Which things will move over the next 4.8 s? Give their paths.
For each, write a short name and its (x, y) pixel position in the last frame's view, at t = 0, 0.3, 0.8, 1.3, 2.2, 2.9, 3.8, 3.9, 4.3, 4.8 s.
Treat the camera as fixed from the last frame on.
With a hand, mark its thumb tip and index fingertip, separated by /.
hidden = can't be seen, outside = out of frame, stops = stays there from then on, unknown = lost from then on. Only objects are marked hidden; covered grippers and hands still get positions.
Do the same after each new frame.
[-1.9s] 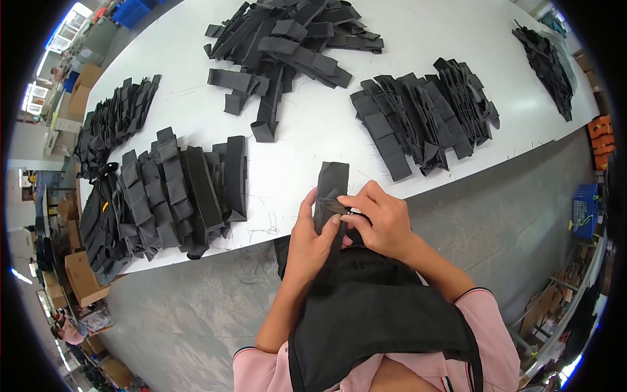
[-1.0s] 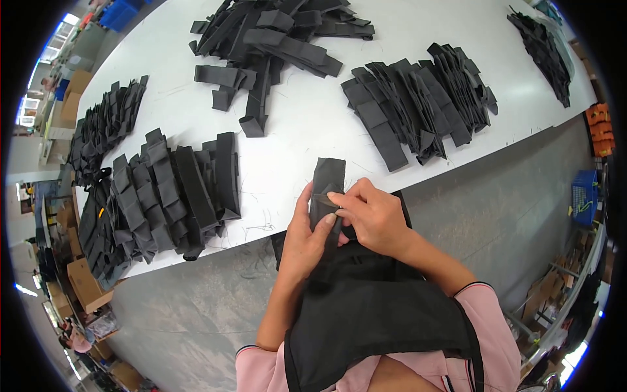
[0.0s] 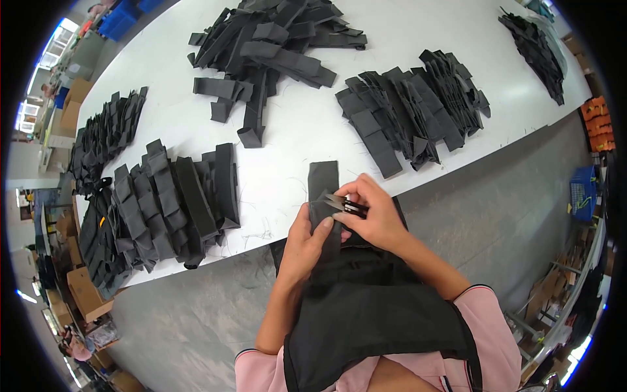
dark gray fabric strap with loops: (324, 216) (322, 230) (325, 226) (320, 223) (318, 226) (326, 224) (309, 217) (310, 217) (309, 217) (315, 223)
black thread snips with orange cord: (348, 206) (340, 234) (350, 206) (341, 231) (350, 206) (341, 210) (338, 222) (335, 221) (333, 224) (331, 227)
left hand: (330, 217)/(324, 197) (317, 223)/(324, 217) (318, 216)/(330, 211) (327, 231)/(314, 211) (325, 230)/(325, 212) (331, 232)/(327, 208) (303, 210)/(312, 198) (300, 209)/(311, 196) (301, 209)/(311, 197) (318, 227)/(322, 212)
right hand: (344, 210)/(343, 194) (334, 232)/(333, 221) (332, 211)/(336, 217) (328, 227)/(331, 223) (354, 210)/(351, 196) (343, 212)/(331, 196) (347, 227)/(340, 213) (344, 229)/(336, 214) (341, 229)/(332, 216) (337, 230)/(332, 218)

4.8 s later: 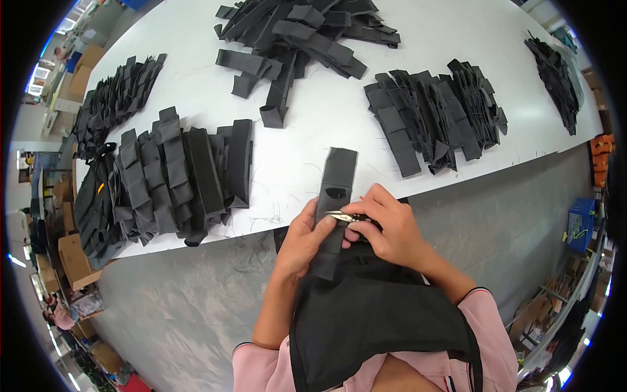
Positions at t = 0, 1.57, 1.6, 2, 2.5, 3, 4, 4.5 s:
dark gray fabric strap with loops: (332, 212) (301, 184) (302, 185) (306, 185) (308, 184) (308, 183) (289, 184) (294, 187)
black thread snips with orange cord: (351, 218) (358, 241) (358, 242) (349, 241) (349, 243) (337, 240) (360, 226) (357, 230)
left hand: (336, 216)/(340, 201) (292, 174)/(303, 170) (290, 172)/(301, 169) (294, 170)/(305, 167) (296, 170)/(307, 165) (296, 170)/(311, 164) (269, 173)/(296, 162) (271, 177)/(299, 164)
right hand: (356, 221)/(353, 208) (360, 245)/(356, 231) (360, 247)/(356, 233) (353, 246)/(348, 233) (353, 249)/(347, 235) (344, 244)/(334, 231) (360, 234)/(357, 219) (349, 235)/(348, 219)

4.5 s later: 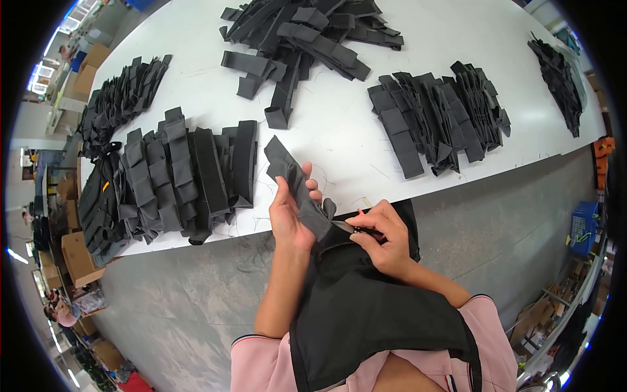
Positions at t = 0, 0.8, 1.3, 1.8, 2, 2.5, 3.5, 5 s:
dark gray fabric strap with loops: (298, 188) (304, 179) (305, 186) (306, 185) (307, 185) (307, 183) (308, 184) (313, 190)
black thread snips with orange cord: (359, 230) (339, 239) (362, 227) (360, 220) (356, 231) (353, 224) (362, 225) (342, 235)
left hand: (275, 178)/(302, 165) (294, 173)/(302, 160) (293, 171)/(297, 166) unknown
right hand: (351, 235)/(350, 219) (345, 233)/(335, 223) (361, 234)/(358, 215) (356, 230)/(355, 209) (363, 237)/(354, 222) (347, 233)/(347, 214) (359, 230)/(359, 215) (347, 241)/(343, 229)

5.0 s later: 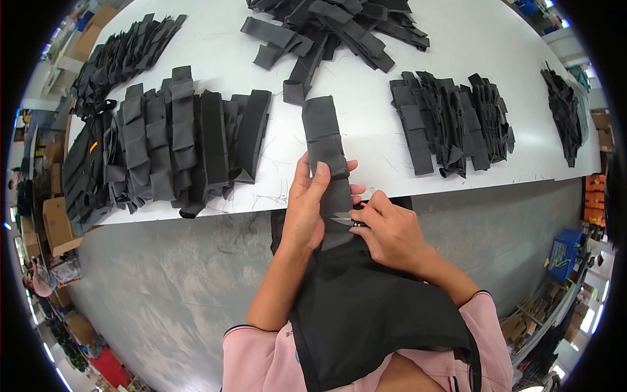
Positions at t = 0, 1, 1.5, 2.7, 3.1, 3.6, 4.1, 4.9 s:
dark gray fabric strap with loops: (330, 171) (353, 191) (367, 198) (352, 210) (353, 214) (357, 211) (358, 186) (347, 188)
black thread snips with orange cord: (354, 222) (368, 203) (391, 158) (396, 208) (376, 207) (379, 197) (372, 232) (392, 203)
left hand: (321, 161)/(327, 151) (350, 208)/(339, 165) (372, 229)/(366, 206) (365, 218)/(360, 196) (366, 225)/(362, 204) (372, 220)/(367, 194) (342, 146)/(351, 147) (349, 192)/(347, 195)
right hand: (358, 230)/(356, 216) (364, 202)/(359, 179) (377, 162)/(373, 166) (389, 213)/(397, 202) (373, 215)/(380, 199) (374, 205)/(377, 189) (363, 223)/(365, 209) (387, 210)/(395, 194)

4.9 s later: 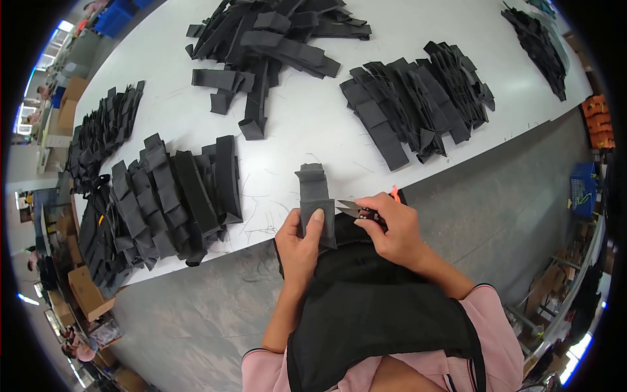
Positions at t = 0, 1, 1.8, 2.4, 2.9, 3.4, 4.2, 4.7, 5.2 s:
dark gray fabric strap with loops: (316, 208) (319, 207) (335, 216) (319, 204) (318, 203) (336, 223) (320, 225) stops
black thread snips with orange cord: (362, 212) (353, 213) (353, 213) (347, 218) (351, 211) (354, 205) (356, 229) (356, 231) (352, 246)
left hand: (318, 211)/(319, 214) (321, 213)/(321, 220) (320, 215)/(331, 208) (334, 219)/(326, 225) (332, 215)/(323, 221) (319, 217)/(328, 216) (307, 207)/(318, 207) (306, 209)/(311, 205) (306, 209)/(311, 209)
right hand: (359, 219)/(361, 202) (353, 217)/(353, 205) (350, 220)/(347, 206) (349, 223)/(345, 207) (351, 218)/(347, 203) (331, 211)/(332, 197) (356, 235)/(351, 220) (357, 238)/(356, 223) (349, 250)/(344, 235)

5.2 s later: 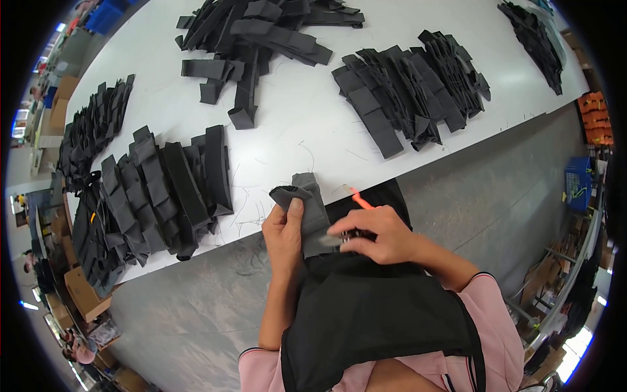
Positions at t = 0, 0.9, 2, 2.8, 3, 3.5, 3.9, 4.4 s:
black thread snips with orange cord: (346, 236) (346, 218) (341, 216) (334, 223) (334, 227) (338, 227) (334, 227) (343, 216)
left hand: (297, 198)/(303, 198) (280, 192)/(288, 186) (292, 195)/(301, 192) (299, 195)/(308, 196) (303, 198)/(312, 196) (304, 196)/(311, 194) (305, 196)/(314, 199) (294, 201)/(296, 213)
right hand: (343, 241)/(337, 225) (340, 226)/(343, 208) (340, 222)/(342, 207) (343, 230)/(335, 216) (338, 234)/(331, 220) (342, 232)/(336, 218) (341, 234)/(337, 222) (341, 225)/(342, 209)

